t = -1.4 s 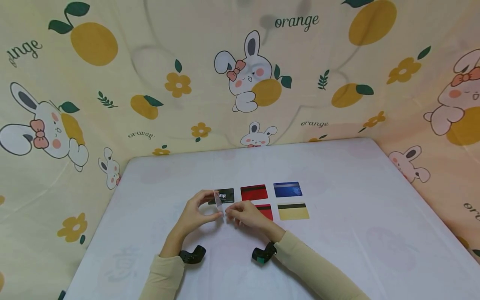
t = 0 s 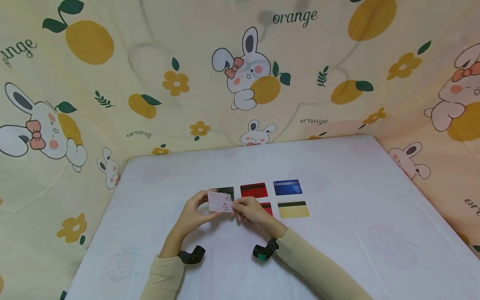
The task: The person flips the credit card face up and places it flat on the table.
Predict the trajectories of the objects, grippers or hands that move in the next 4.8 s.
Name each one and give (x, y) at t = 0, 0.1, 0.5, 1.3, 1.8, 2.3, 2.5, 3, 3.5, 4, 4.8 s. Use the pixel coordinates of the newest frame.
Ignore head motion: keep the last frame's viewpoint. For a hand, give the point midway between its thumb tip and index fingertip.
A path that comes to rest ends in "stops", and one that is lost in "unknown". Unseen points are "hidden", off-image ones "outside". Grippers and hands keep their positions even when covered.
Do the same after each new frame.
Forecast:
left hand: (223, 203) (222, 203) (220, 202) (215, 200) (213, 202) (213, 205) (213, 206) (212, 208) (212, 208) (211, 207) (213, 213)

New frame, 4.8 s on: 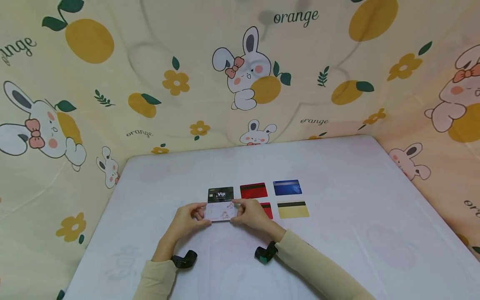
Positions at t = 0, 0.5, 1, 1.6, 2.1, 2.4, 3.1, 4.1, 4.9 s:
left hand: (213, 213) (214, 215) (214, 215) (214, 216) (213, 215) (214, 215) (218, 207) (239, 198) (247, 193)
right hand: (235, 211) (235, 212) (236, 212) (236, 213) (236, 213) (236, 212) (242, 208) (264, 195) (269, 190)

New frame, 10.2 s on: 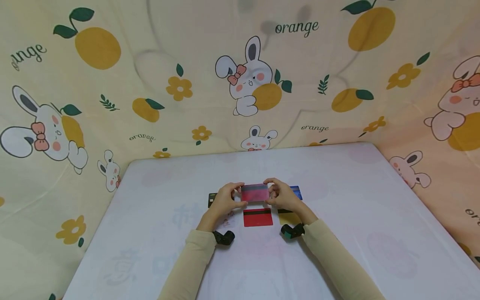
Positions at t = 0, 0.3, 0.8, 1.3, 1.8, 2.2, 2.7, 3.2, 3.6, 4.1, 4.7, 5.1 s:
left hand: (250, 194) (252, 193) (256, 194) (259, 193) stops

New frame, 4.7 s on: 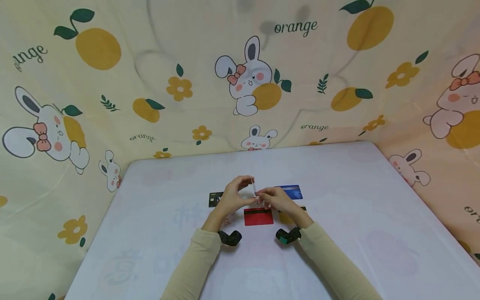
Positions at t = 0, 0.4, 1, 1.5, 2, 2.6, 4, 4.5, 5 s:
right hand: (262, 194) (263, 194) (267, 192) stops

